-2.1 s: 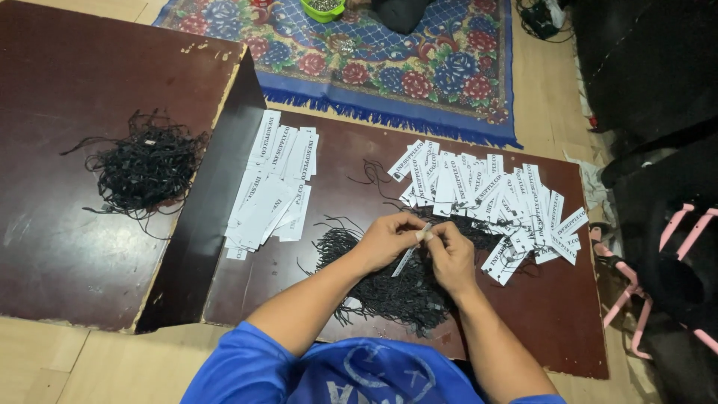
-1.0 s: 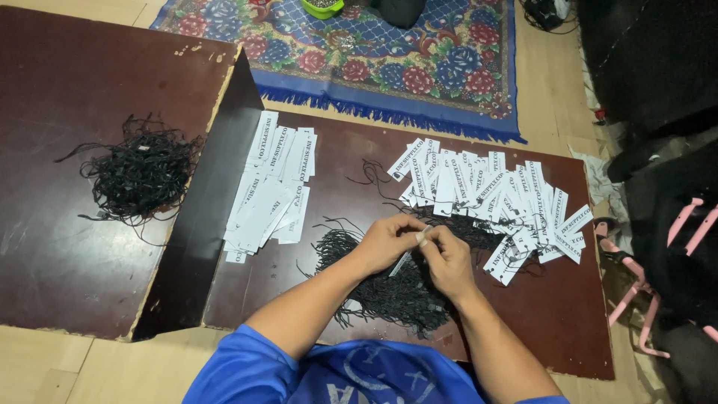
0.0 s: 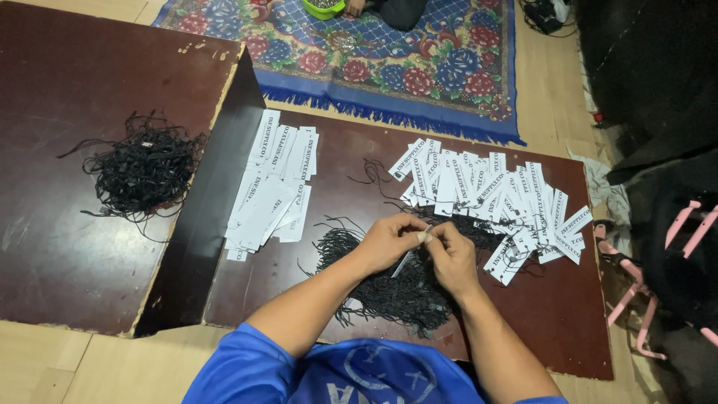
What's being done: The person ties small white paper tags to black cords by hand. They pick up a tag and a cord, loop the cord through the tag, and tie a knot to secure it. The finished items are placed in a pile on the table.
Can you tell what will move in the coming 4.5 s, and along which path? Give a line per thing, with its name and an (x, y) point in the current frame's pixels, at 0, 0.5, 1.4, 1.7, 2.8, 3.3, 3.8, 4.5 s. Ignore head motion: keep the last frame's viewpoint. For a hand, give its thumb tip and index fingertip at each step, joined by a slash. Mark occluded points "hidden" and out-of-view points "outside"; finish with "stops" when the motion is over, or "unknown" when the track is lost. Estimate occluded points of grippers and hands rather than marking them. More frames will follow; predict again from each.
white paper tag: (409, 252) (407, 254) (408, 252) (406, 254) (410, 263) (411, 263) (420, 262) (410, 262)
left hand: (424, 234)/(429, 226) (422, 234)/(427, 228) (422, 233)/(426, 225) (421, 234)/(426, 227) (417, 239)/(420, 239) stops

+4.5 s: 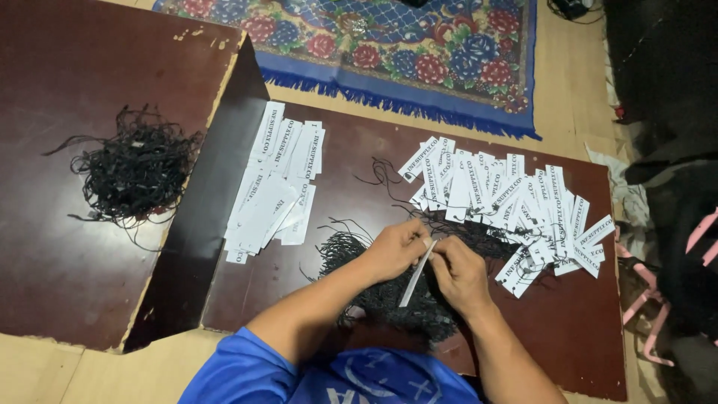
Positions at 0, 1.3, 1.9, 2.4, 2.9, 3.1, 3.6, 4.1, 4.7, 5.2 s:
white paper tag: (417, 273) (471, 209) (500, 202) (514, 194) (491, 195) stops
black cord: (432, 244) (433, 229) (438, 223) (438, 218) (426, 223) (421, 234) (423, 241) (425, 239) (431, 244) (432, 246)
left hand: (427, 240)/(428, 245) (410, 221)/(409, 222) (397, 213)/(397, 217) (384, 196)/(384, 185) (399, 215)/(405, 211) (412, 233)/(418, 229) (415, 240)/(418, 235) (417, 245)/(415, 240) (432, 266)/(435, 243) (421, 254)/(422, 252)
right hand: (430, 251)/(428, 251) (471, 229)/(467, 236) (493, 225)/(493, 226) (509, 225)/(531, 208) (433, 253)/(428, 246) (432, 254)/(425, 252) (427, 261)/(433, 261) (427, 261)/(437, 260) (438, 252)/(437, 248) (451, 248)/(442, 245)

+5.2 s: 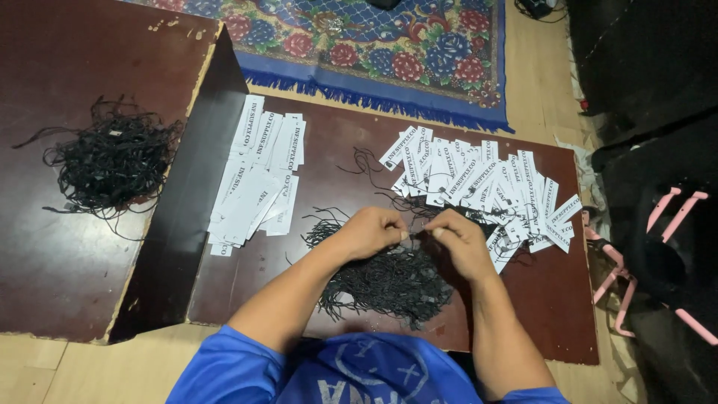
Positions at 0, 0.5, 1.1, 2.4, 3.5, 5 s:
black cord: (416, 230) (418, 231) (421, 221) (401, 199) hidden hidden
white paper tag: (251, 206) (251, 206) (251, 206) (251, 206) (250, 202) (414, 224)
black cord: hidden hidden hidden hidden (406, 243) (439, 225)
left hand: (406, 238)/(407, 236) (409, 239)/(412, 236) (390, 215)/(390, 214) (380, 196)/(376, 187) (288, 162)/(283, 162) (418, 228)/(416, 223)
right hand: (434, 231)/(426, 229) (424, 235)/(420, 238) (468, 239)/(464, 245) (409, 235)/(409, 238) (410, 232)/(410, 238) (445, 215)/(446, 223)

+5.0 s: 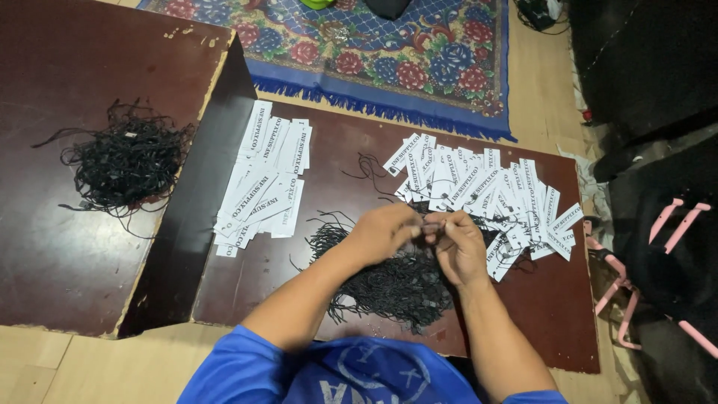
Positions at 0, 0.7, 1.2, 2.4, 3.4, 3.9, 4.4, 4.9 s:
white paper tag: (415, 228) (409, 240) (406, 245) stops
black cord: (440, 229) (424, 231) stops
right hand: (446, 220)/(447, 227) (426, 225)/(426, 230) stops

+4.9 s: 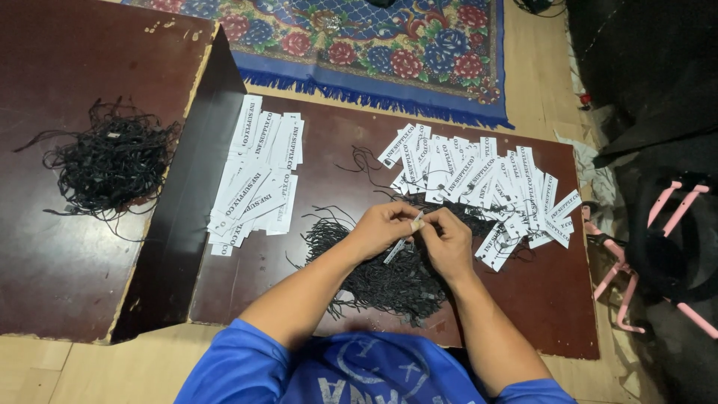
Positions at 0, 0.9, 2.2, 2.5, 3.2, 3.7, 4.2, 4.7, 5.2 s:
white paper tag: (403, 238) (401, 240) (399, 240) (400, 241) (401, 247) (408, 251) (413, 254) (411, 254) (401, 255)
left hand: (418, 226)/(422, 212) (414, 221)/(419, 214) (414, 223)/(419, 216) (416, 226)/(420, 217) (411, 223)/(414, 223) (414, 223)/(416, 224) (409, 223)/(409, 228) (407, 219)/(409, 226) (402, 208)/(405, 213)

